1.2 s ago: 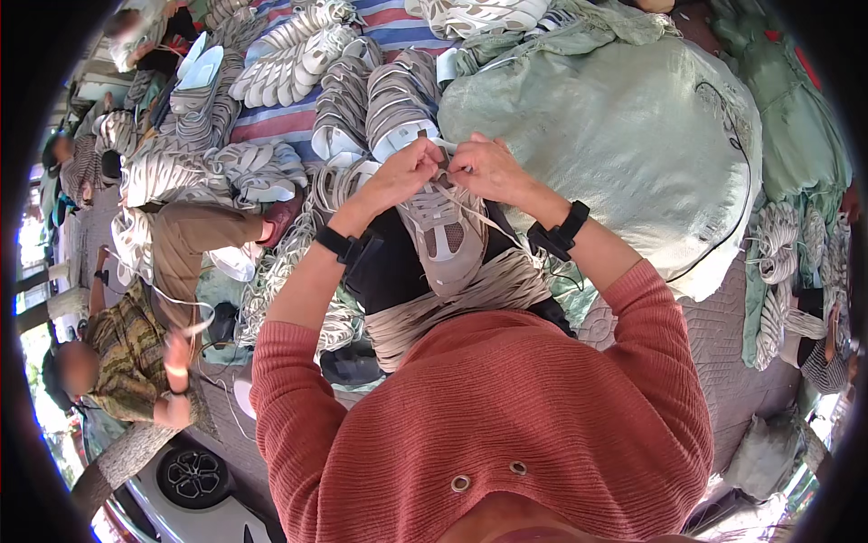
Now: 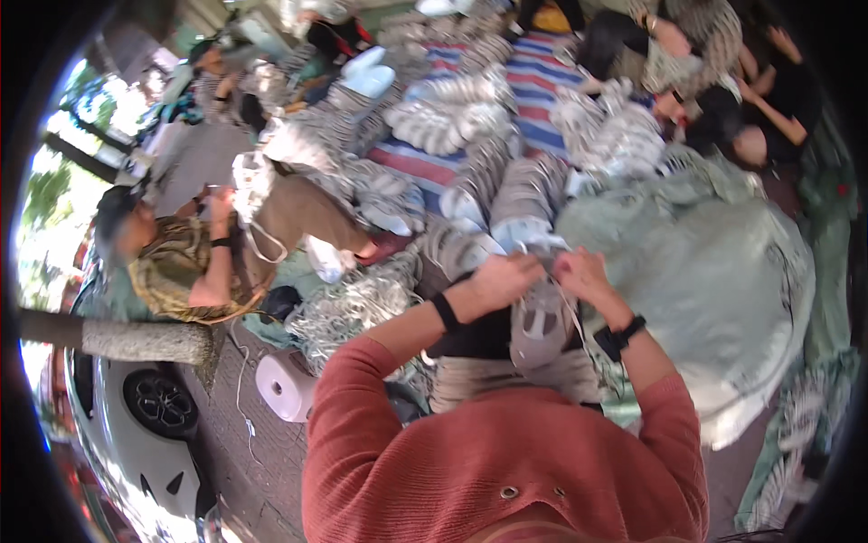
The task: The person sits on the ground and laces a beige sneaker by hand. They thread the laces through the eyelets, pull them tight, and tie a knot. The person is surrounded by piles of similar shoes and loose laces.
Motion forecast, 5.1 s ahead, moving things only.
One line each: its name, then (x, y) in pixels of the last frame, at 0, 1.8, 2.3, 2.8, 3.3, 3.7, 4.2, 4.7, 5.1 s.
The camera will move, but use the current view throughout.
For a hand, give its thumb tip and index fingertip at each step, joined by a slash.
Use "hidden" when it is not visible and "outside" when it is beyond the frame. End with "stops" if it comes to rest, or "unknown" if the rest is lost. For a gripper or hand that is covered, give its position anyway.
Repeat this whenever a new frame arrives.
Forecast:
beige flat shoelace: (549, 289) (543, 286) (536, 285) (528, 288) (536, 287) (550, 274) (560, 274) (540, 283) (540, 281)
left hand: (526, 279)/(530, 272) (337, 315)/(338, 315) (510, 270)/(510, 266) (517, 272)/(515, 269) (519, 281)/(514, 271) (508, 263)/(506, 257) (534, 268)/(536, 259) (392, 246)/(402, 247) (468, 259)/(460, 259)
right hand: (557, 273)/(557, 271) (734, 359)/(729, 355) (552, 252)/(547, 249) (533, 269)/(527, 263) (536, 269)/(536, 265) (678, 189)/(674, 186) (691, 214)/(686, 225) (647, 301)/(644, 304) (650, 301)/(650, 301)

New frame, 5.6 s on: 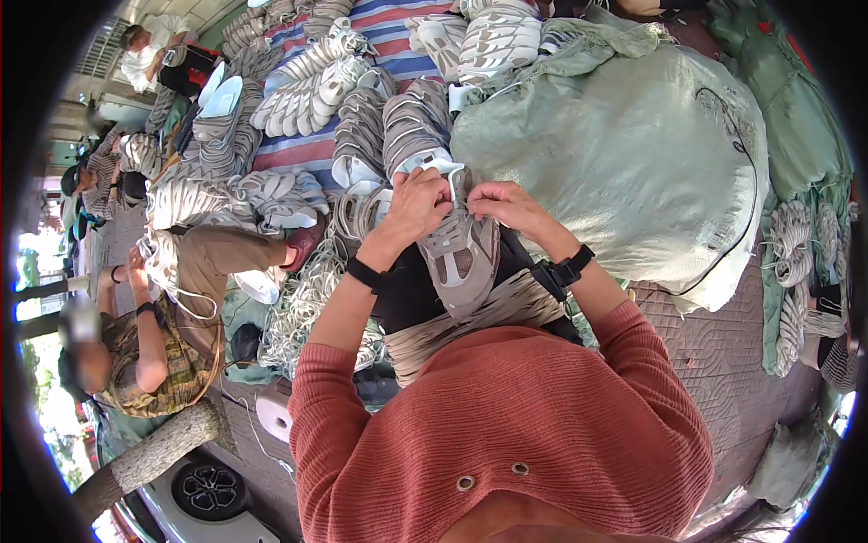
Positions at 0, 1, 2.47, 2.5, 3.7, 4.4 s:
left hand: (445, 210)/(444, 200) (228, 182)/(222, 183) (457, 212)/(447, 190) (458, 211)/(449, 193) (442, 212)/(441, 205) (434, 208)/(431, 197)
right hand: (472, 207)/(472, 211) (461, 198)/(457, 181) (454, 199)/(446, 199) (454, 199)/(446, 195) (467, 189)/(460, 184) (466, 178)/(462, 177)

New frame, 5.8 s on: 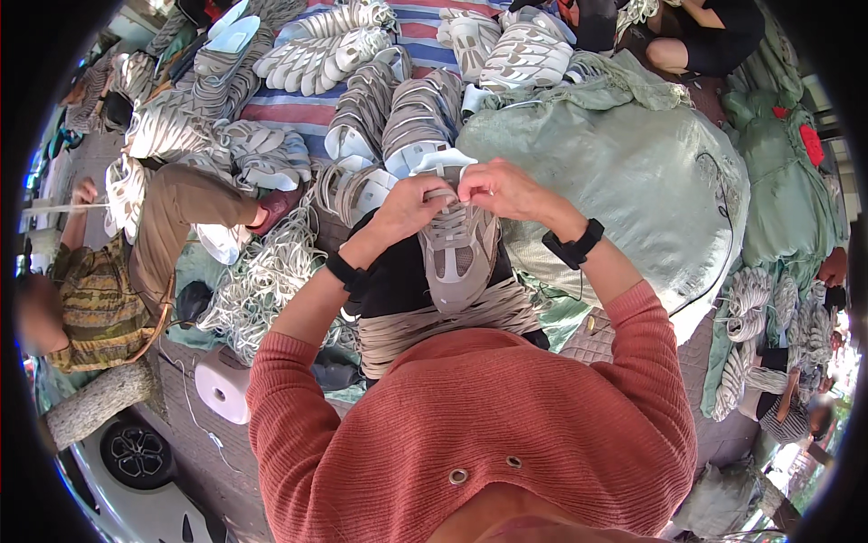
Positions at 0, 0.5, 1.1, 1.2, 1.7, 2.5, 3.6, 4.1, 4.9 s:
beige flat shoelace: (452, 217) (442, 214) (452, 215) (453, 215) (456, 208) (459, 213) (422, 191) (378, 179) (443, 203)
left hand: (447, 198)/(453, 198) (417, 180)/(419, 169) (443, 208)/(444, 200) (444, 210)/(446, 203) (448, 207)/(450, 193) (445, 199)/(448, 185) (318, 131)/(329, 144) (198, 176)/(208, 160) (233, 262)/(232, 252)
right hand: (475, 202)/(471, 198) (464, 210)/(457, 207) (469, 198)/(455, 195) (467, 201)/(456, 201) (477, 187)/(478, 181) (481, 197)/(479, 191) (458, 196)/(464, 191) (426, 200)/(423, 188) (602, 160)/(593, 162)

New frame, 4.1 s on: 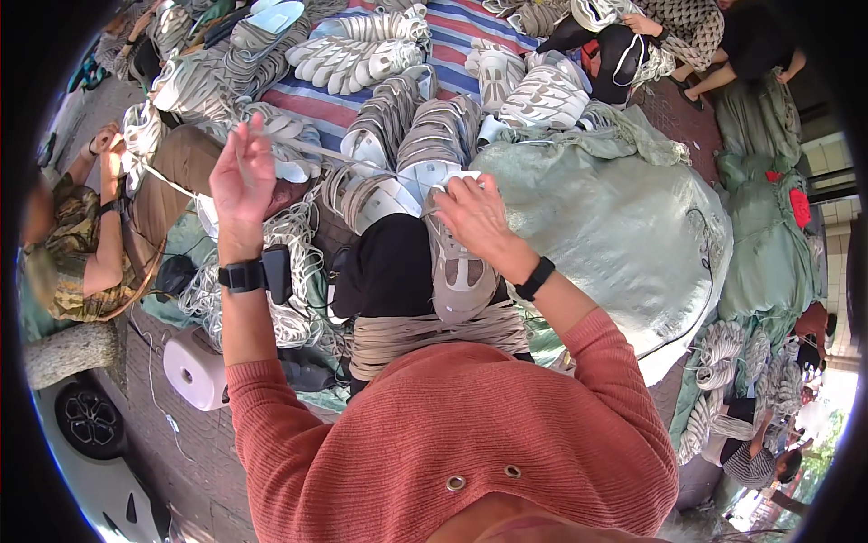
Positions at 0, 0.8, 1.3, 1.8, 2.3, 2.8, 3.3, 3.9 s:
beige flat shoelace: (407, 183) (459, 219) (470, 226) (455, 227) (459, 227) (461, 226) (478, 217) (470, 231)
left hand: (231, 137)/(246, 123) (229, 241)/(230, 231) (418, 206)/(418, 205) (431, 211)/(428, 209) (444, 211)/(436, 209) (432, 227)/(427, 225) (436, 214)/(432, 214) (465, 203)/(465, 196)
right hand: (443, 214)/(443, 201) (615, 201)/(607, 201) (622, 245)/(619, 238) (458, 197)/(455, 196) (458, 209)/(453, 202) (475, 195)/(470, 199) (638, 156)/(637, 162) (508, 195)/(501, 205)

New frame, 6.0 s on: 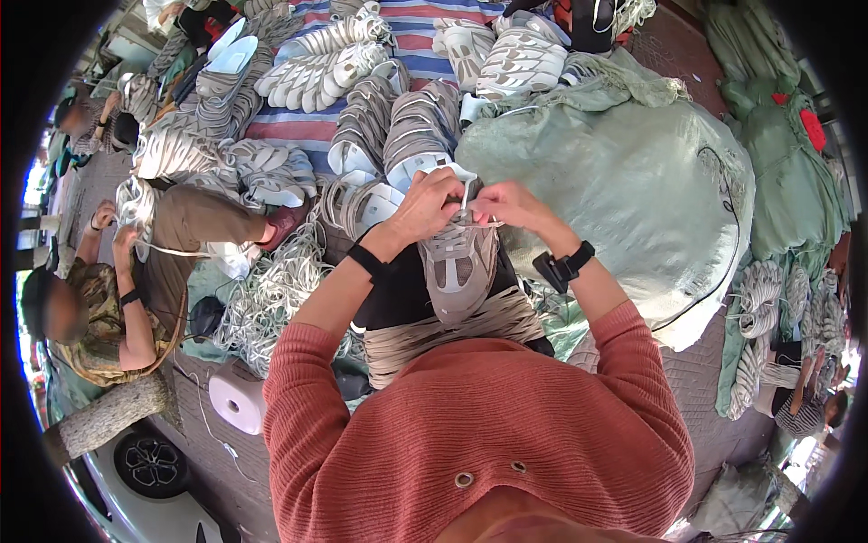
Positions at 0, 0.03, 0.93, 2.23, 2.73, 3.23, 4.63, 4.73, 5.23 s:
beige flat shoelace: (458, 228) (458, 230) (424, 210) (392, 192) (380, 189) (426, 218) (439, 221) stops
left hand: (454, 209)/(458, 200) (453, 210)/(457, 200) (231, 185)/(232, 187) (232, 141)/(238, 142) (209, 165)/(216, 162) (255, 234)/(259, 239) (416, 209)/(410, 215) (426, 204)/(422, 209) (409, 215)/(399, 213)
right hand: (474, 205)/(479, 204) (477, 202)/(484, 197) (467, 200)/(462, 191) (424, 209)/(432, 196) (417, 209)/(432, 199) (411, 279)/(416, 273) (434, 204)/(427, 199) stops

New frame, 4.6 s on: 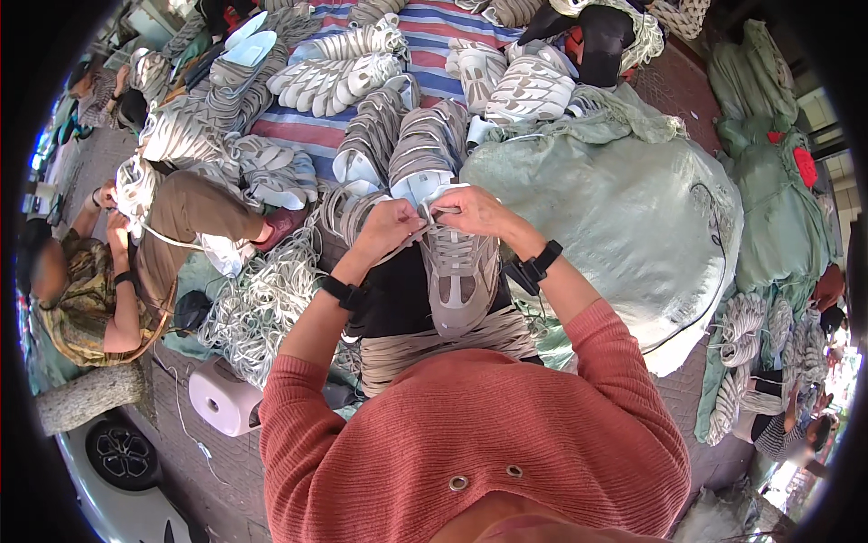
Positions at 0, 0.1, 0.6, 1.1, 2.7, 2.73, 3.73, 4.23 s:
beige flat shoelace: (445, 236) (447, 238) (447, 237) (463, 228) (465, 234) (463, 235) (462, 238) (434, 227)
left hand: (424, 223)/(418, 228) (434, 219)/(430, 223) (417, 228)/(407, 225) (425, 226)/(426, 214) (462, 232)/(469, 215) (461, 238)/(469, 222) (463, 218)/(464, 212) (291, 196)/(288, 185)
right hand: (443, 220)/(436, 214) (443, 220)/(437, 212) (440, 220)/(437, 214) (577, 183)/(566, 189) (480, 200)/(479, 202) (479, 205)/(478, 207) (483, 214)/(478, 199) (480, 206)/(468, 199)

